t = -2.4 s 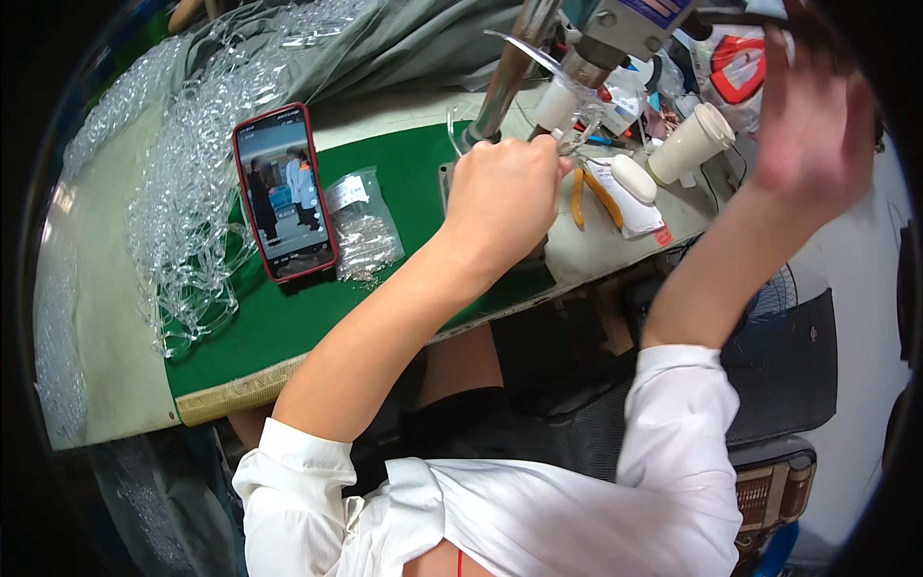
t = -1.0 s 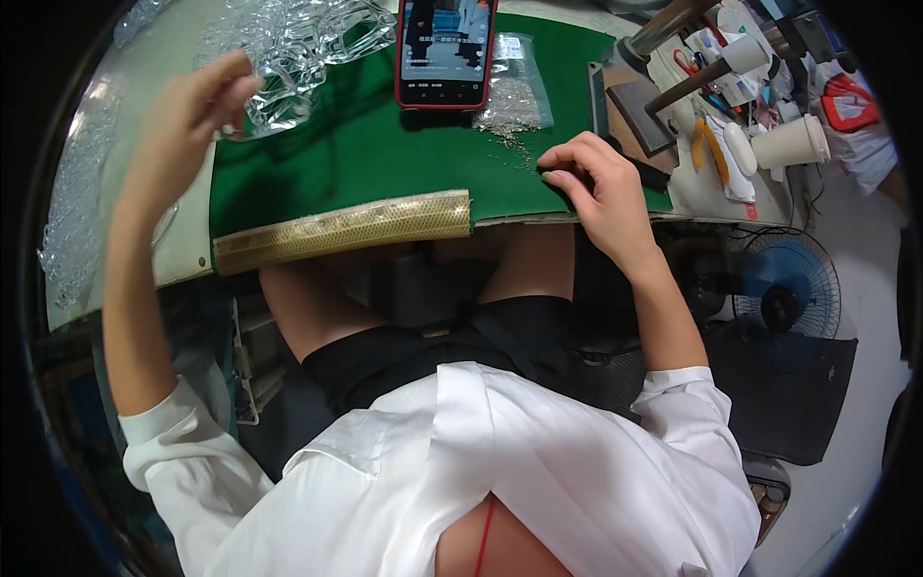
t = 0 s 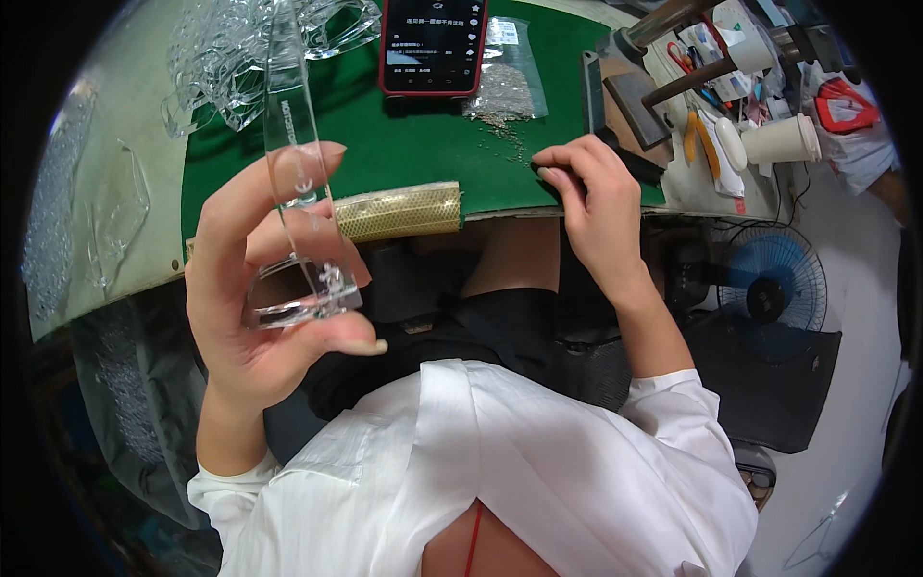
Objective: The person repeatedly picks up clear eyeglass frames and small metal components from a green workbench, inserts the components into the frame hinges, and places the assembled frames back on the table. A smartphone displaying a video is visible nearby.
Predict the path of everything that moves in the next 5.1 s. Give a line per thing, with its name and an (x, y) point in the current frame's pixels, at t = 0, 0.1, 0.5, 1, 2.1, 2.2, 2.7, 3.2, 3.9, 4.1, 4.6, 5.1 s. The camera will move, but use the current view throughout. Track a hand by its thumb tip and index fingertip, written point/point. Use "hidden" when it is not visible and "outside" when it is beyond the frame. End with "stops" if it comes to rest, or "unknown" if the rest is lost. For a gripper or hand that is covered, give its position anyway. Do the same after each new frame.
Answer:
clear eyeglass frame: (300, 274) (298, 268) (309, 259) (334, 269) (435, 266) (436, 267) (535, 254) (584, 255) (586, 250) (587, 250) (589, 245) (679, 138)
left hand: (374, 354)/(281, 136) (367, 327)/(276, 134) (362, 291)/(281, 134) (389, 304)/(298, 130) (487, 324)/(439, 130) (488, 325)/(440, 131) (549, 290)/(540, 122) (582, 288)/(587, 134) (584, 290)/(585, 145) (592, 296)/(592, 148) (597, 291)/(594, 138) (672, 168)/(673, 81)
right hand: (550, 171)/(549, 160) (550, 181)/(547, 165) (545, 175)/(546, 160) (531, 164)/(538, 154) (527, 161)/(539, 158) (527, 161)/(538, 157) (603, 154)/(607, 155) (605, 236)/(637, 207) (620, 249)/(633, 205) (627, 252)/(635, 207) (618, 236)/(653, 197) (715, 149)/(693, 102)

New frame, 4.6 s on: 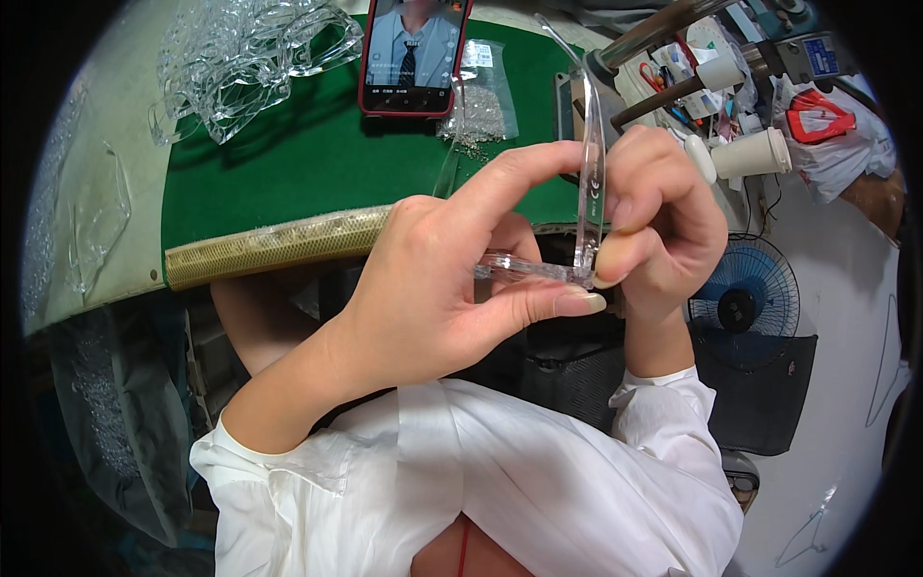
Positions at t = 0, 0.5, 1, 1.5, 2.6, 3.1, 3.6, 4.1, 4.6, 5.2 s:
clear eyeglass frame: (555, 260) (644, 156) (704, 93) (697, 86) (161, 276) (319, 261) (322, 246) (337, 245) (339, 249) (374, 273)
left hand: (564, 304)/(561, 158) (638, 185)/(640, 101) (686, 116)/(685, 114) (681, 108)/(681, 105) (99, 301)/(138, 168) (359, 278)/(289, 106) (367, 267)/(302, 108) (355, 271)/(308, 105) (356, 281)/(308, 111) (413, 316)/(339, 118)
right hand: (583, 250)/(617, 212) (679, 165)/(659, 121) (789, 126)/(767, 108) (873, 226)/(868, 205) (530, 193)/(528, 181) (521, 185)/(522, 182) (515, 187)/(513, 183) (513, 185)/(515, 186) (504, 196)/(511, 194) (511, 184)/(522, 183)

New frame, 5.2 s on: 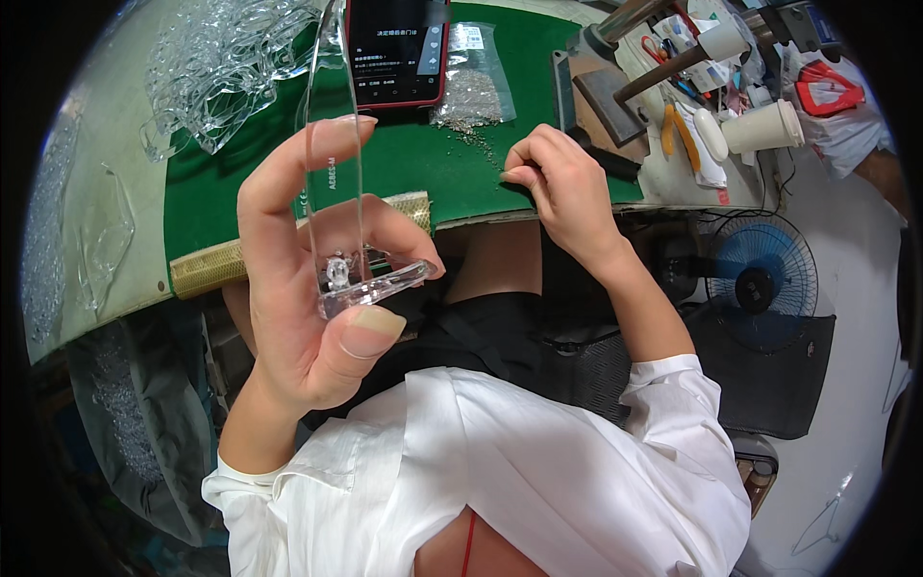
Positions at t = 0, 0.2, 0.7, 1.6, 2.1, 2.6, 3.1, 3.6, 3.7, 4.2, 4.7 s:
clear eyeglass frame: (353, 277) (361, 273) (559, 244) (567, 235) (571, 236) (577, 240) (579, 238) (582, 240) (582, 242) (577, 239) (566, 219)
left hand: (378, 327)/(316, 120) (391, 319)/(329, 116) (595, 299)/(549, 129) (607, 289)/(552, 123) (607, 286)/(559, 130) (618, 291)/(567, 145) (616, 294)/(567, 140) (618, 295)/(573, 146) (616, 300)/(572, 145) (614, 296)/(568, 137) (611, 269)/(570, 119)
right hand: (512, 169)/(524, 167) (507, 172)/(519, 167) (572, 233)/(600, 210) (575, 218)/(598, 188) (575, 218)/(596, 187) (585, 237)/(605, 192) (586, 224)/(596, 187) (589, 235)/(595, 185) (594, 234)/(608, 181) (590, 224)/(606, 168) (647, 374)/(594, 172)

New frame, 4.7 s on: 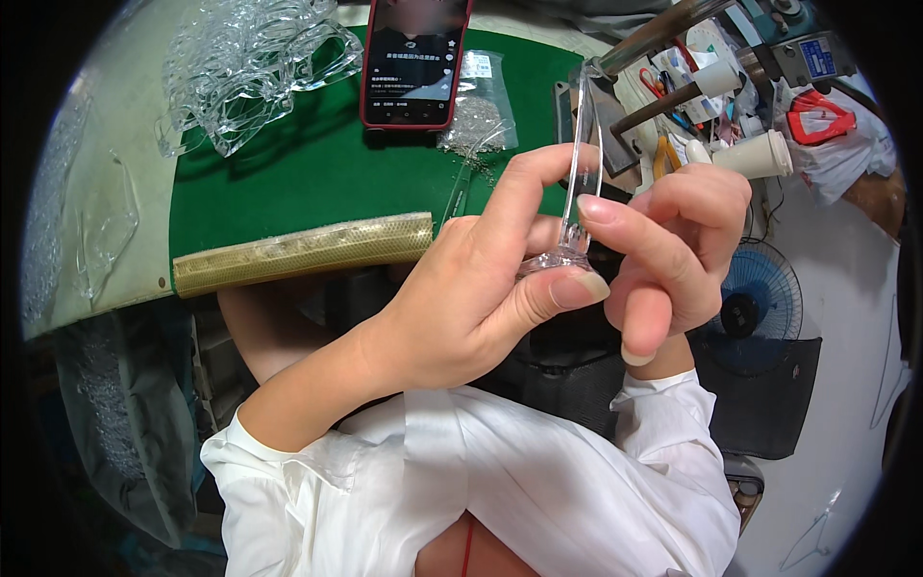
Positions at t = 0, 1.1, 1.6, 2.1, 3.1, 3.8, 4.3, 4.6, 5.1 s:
clear eyeglass frame: (565, 245) (622, 190) (725, 112) (720, 88) (86, 375) (96, 237) stops
clear eyeglass frame: hidden hidden hidden hidden hidden (306, 69) (146, 208) (247, 324) (368, 325)
left hand: (604, 289)/(570, 152) (641, 223)/(590, 98) (662, 142)/(651, 130) (684, 121)/(660, 117) (73, 385)/(90, 369) (312, 37)/(282, 34) (119, 39)/(174, 64) (219, 376)/(274, 237) (418, 397)/(378, 213)
right hand: (634, 383)/(591, 203) (647, 213)/(608, 161) (720, 110)/(702, 96) (819, 117)/(814, 102) (651, 175)/(664, 156) (537, 192)/(534, 180) (511, 204)/(510, 194) (524, 194)/(520, 186) (516, 200)/(513, 191)

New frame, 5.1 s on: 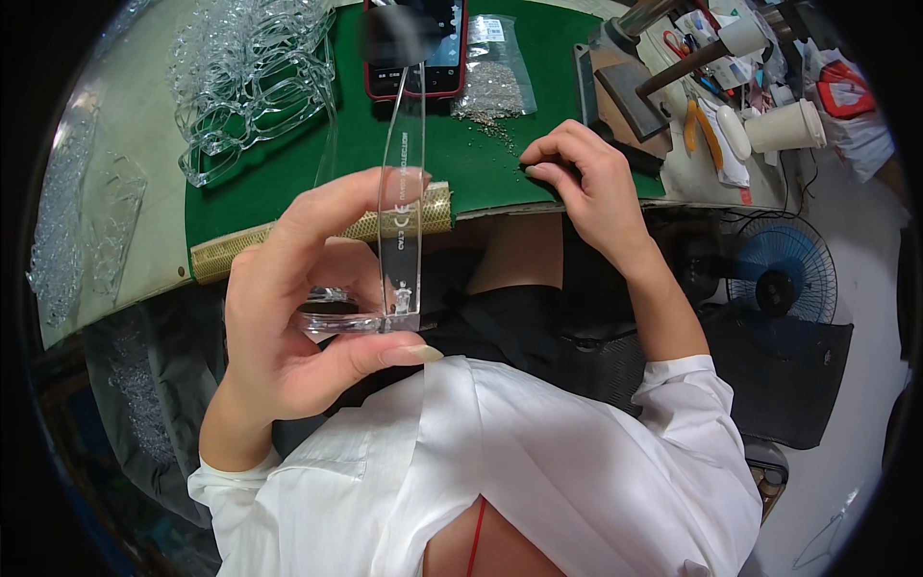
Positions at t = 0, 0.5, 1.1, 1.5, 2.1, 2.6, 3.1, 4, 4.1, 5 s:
clear eyeglass frame: (372, 303) (373, 299) (454, 268) (452, 244) (519, 236) (591, 233) (595, 240) (596, 243) (596, 243) (722, 61)
left hand: (426, 378)/(381, 184) (432, 383)/(383, 166) (517, 345)/(466, 102) (520, 293)/(451, 90) (556, 280)/(534, 100) (595, 270)/(588, 116) (600, 283)/(589, 129) (604, 286)/(592, 139) (603, 286)/(592, 139) (700, 89)/(699, 83)
right hand: (540, 167)/(537, 157) (525, 167)/(524, 158) (562, 144)/(567, 147) (539, 165)/(552, 162) (598, 143)/(601, 143) (616, 201)/(645, 186) (619, 216)/(643, 193) (645, 239)/(637, 191) (644, 238)/(637, 189) (777, 83)/(754, 69)

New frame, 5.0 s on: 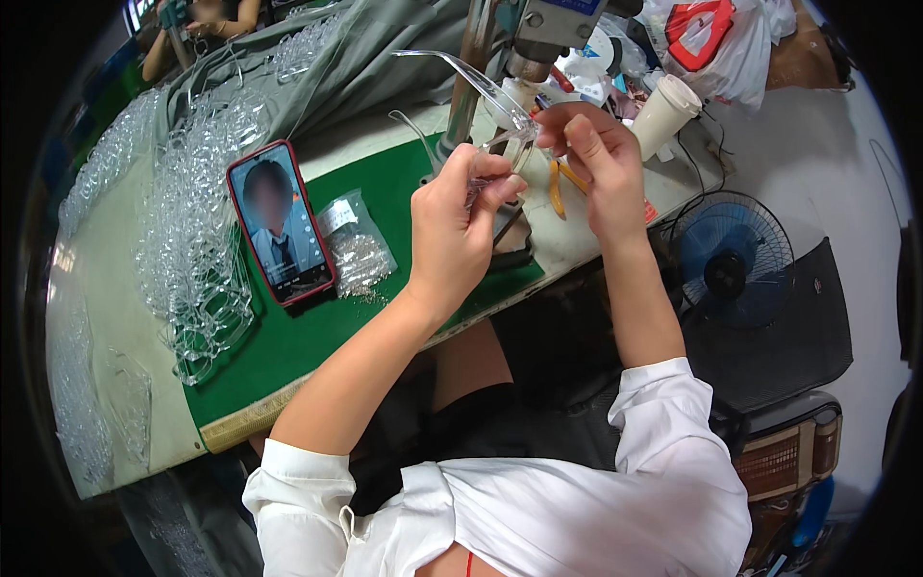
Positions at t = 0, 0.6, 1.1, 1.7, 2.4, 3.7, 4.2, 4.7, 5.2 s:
clear eyeglass frame: (512, 141) (523, 121) (328, 320) (202, 503) (244, 468) (417, 375) (414, 377) (415, 373) (404, 330)
press lever with red knob: hidden (742, 126) hidden hidden hidden (552, 14) stops
left hand: (508, 180)/(503, 176) (519, 155)/(520, 148) (356, 345)/(306, 226) (126, 463)/(124, 428) (226, 496)/(208, 370) (438, 400)/(389, 300) (424, 409)/(395, 301) (422, 404)/(392, 294) (427, 354)/(375, 258)
right hand: (567, 124)/(546, 125) (769, 151)/(752, 126) (501, 213)/(489, 198) (415, 324)/(416, 310) (398, 313)/(407, 306) (400, 383)/(407, 343) (397, 375)/(407, 339) (397, 377)/(414, 336) (417, 342)/(405, 306)

